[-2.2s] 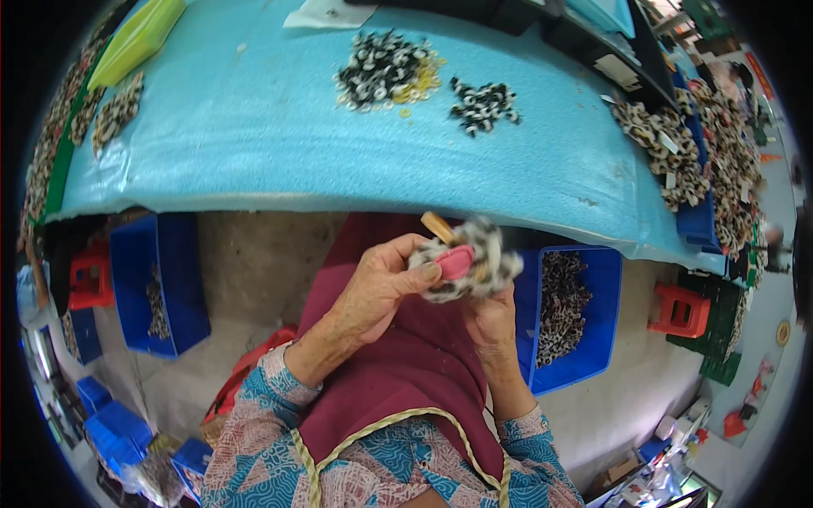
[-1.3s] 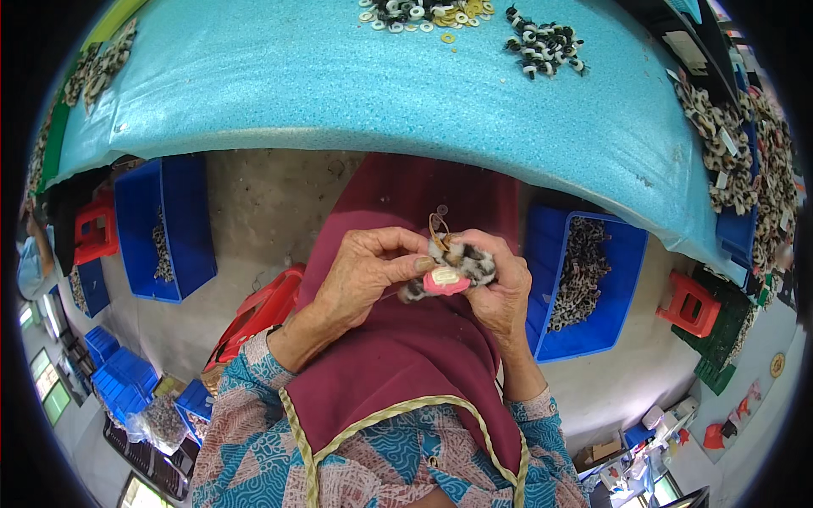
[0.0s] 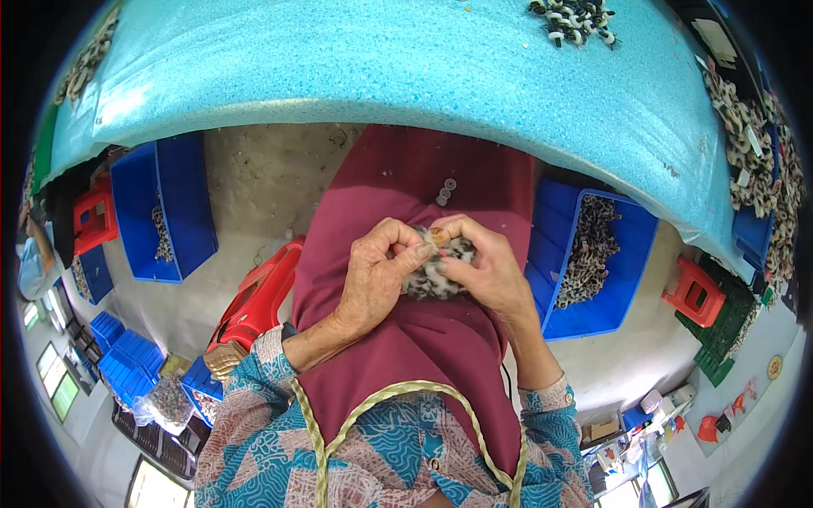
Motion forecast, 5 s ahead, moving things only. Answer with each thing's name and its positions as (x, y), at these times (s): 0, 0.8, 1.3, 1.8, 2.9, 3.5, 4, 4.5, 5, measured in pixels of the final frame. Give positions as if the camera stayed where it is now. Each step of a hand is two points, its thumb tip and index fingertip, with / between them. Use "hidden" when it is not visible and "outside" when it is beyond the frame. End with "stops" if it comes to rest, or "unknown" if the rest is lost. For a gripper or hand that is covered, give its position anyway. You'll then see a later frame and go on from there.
leopard-print plush toy: (436, 265) (430, 262) (429, 263) (420, 253) (425, 285) (425, 287) (417, 266) (407, 248) (417, 239)
small black-and-white plastic toy eye: hidden hidden hidden hidden hidden hidden hidden (610, 49) (600, 198)
left hand: (428, 252)/(418, 257) (428, 252)/(418, 237) (419, 260)/(421, 219) (434, 279)/(422, 244) (421, 249)/(437, 254) (425, 253)/(438, 260) (411, 236)/(424, 235) (401, 217)/(414, 217) (404, 206)/(421, 209)
right hand: (440, 257)/(444, 242) (444, 264)/(443, 237) (452, 268)/(451, 249) (442, 276)/(438, 272) (461, 248)/(447, 252) (460, 248)/(453, 263) (558, 200)/(557, 194) (606, 59)/(609, 36) (612, 181)/(597, 177)

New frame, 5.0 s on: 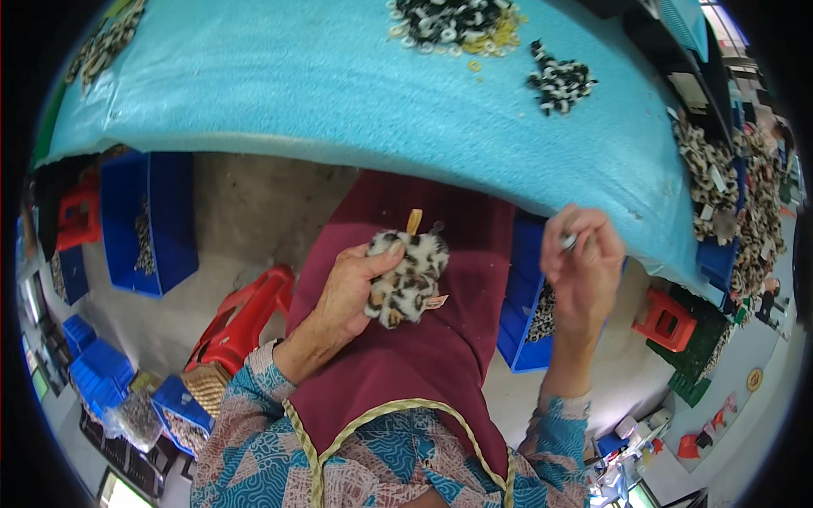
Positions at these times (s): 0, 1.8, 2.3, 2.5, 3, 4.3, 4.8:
leopard-print plush toy: (406, 276) (422, 324) (408, 345) (408, 348) (406, 347) (398, 338) (404, 346)
left hand: (396, 246)/(410, 249) (418, 336)/(426, 313) (371, 341)/(394, 337) (376, 347)/(394, 347) (377, 344)/(394, 345) (409, 313)/(414, 294) (408, 323)/(412, 303)
right hand: (578, 226)/(566, 223) (433, 319)/(434, 313) (440, 270)/(436, 266) (440, 220)/(432, 213) (413, 267)/(412, 261) (430, 323)/(432, 299) (409, 316)/(423, 309)

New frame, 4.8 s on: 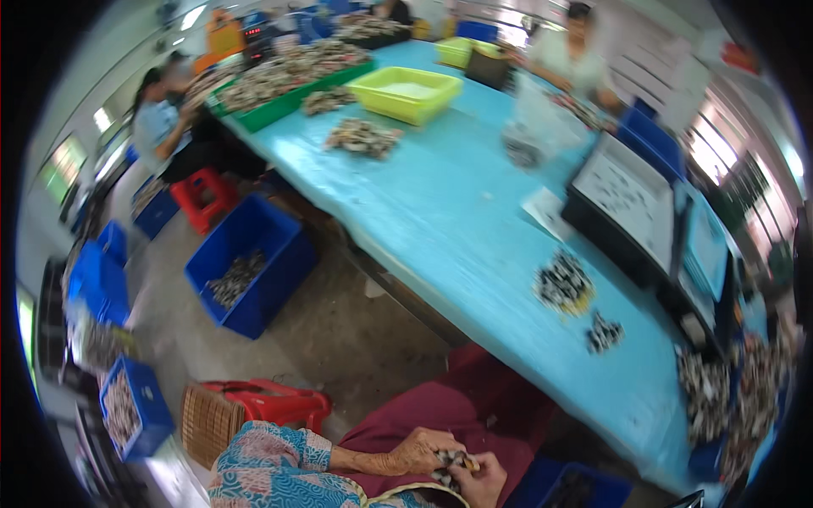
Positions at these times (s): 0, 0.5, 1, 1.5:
leopard-print plush toy: (453, 467) (522, 491) (633, 388) (628, 316)
left hand: (453, 462)/(463, 448) (372, 356)/(374, 353) (340, 417)/(334, 418) (382, 458)/(370, 462)
right hand: (454, 459)/(465, 459) (513, 495)/(519, 489) (638, 409)/(645, 399) (402, 389)/(398, 377)

